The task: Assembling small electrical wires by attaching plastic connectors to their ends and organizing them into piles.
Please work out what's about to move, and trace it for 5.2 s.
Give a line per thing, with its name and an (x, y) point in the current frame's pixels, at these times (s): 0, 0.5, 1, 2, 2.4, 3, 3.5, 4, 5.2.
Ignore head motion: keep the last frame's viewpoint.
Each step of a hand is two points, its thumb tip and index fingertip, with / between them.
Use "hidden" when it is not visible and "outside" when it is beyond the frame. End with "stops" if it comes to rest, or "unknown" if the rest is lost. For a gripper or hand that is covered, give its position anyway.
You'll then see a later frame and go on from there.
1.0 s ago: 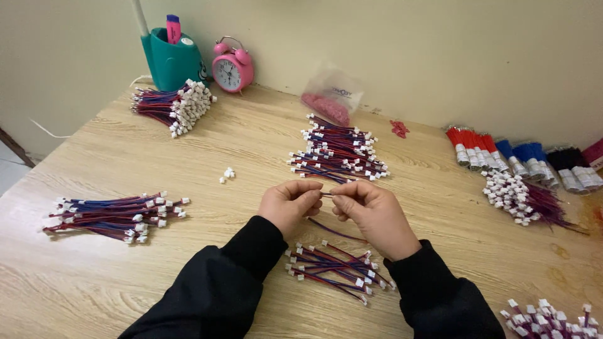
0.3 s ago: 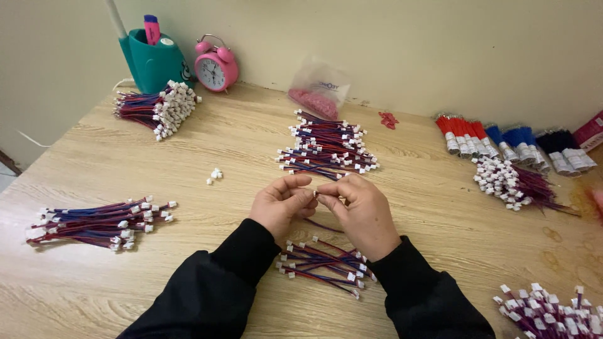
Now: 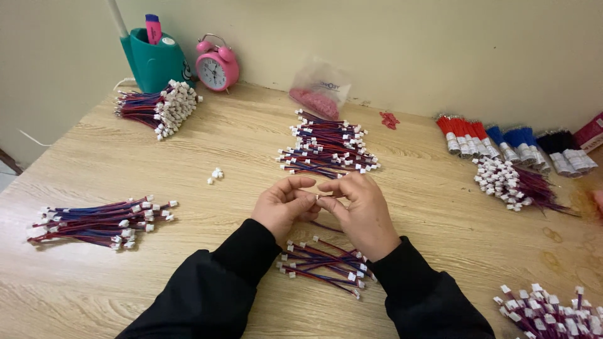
red and blue wire pair: (330, 228) (328, 228) (327, 227) (330, 228) (330, 229) (331, 230) (333, 229) (333, 229) (331, 241)
left hand: (315, 198)/(312, 183) (312, 194)/(310, 180) (311, 191)/(308, 179) (314, 194)/(312, 179) (311, 192)/(309, 180) (314, 196)/(313, 182) (315, 195)/(313, 182) (317, 197)/(316, 182) (279, 172)/(284, 169)
right hand: (317, 198)/(319, 188) (317, 194)/(314, 188) (317, 193)/(319, 186) (321, 194)/(318, 192) (320, 193)/(317, 190) (324, 200)/(323, 193) (325, 199)/(322, 194) (323, 199)/(318, 196) (356, 221)/(351, 218)

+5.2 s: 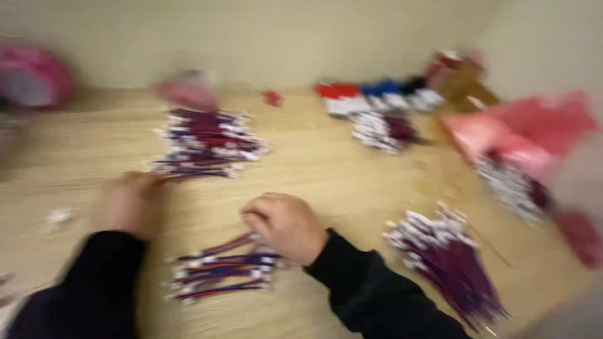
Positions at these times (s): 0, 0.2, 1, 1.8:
red and blue wire pair: (231, 245) (254, 240) stops
clear plastic bag of pink pieces: (188, 91) (188, 91) (188, 91) (256, 68)
left hand: (160, 189)/(168, 183) (172, 189)/(172, 185) (173, 187)/(177, 184) (165, 175)/(145, 152)
right hand: (246, 217)/(243, 215) (284, 225)/(282, 223) (224, 87)/(226, 94) (274, 47)/(275, 62)

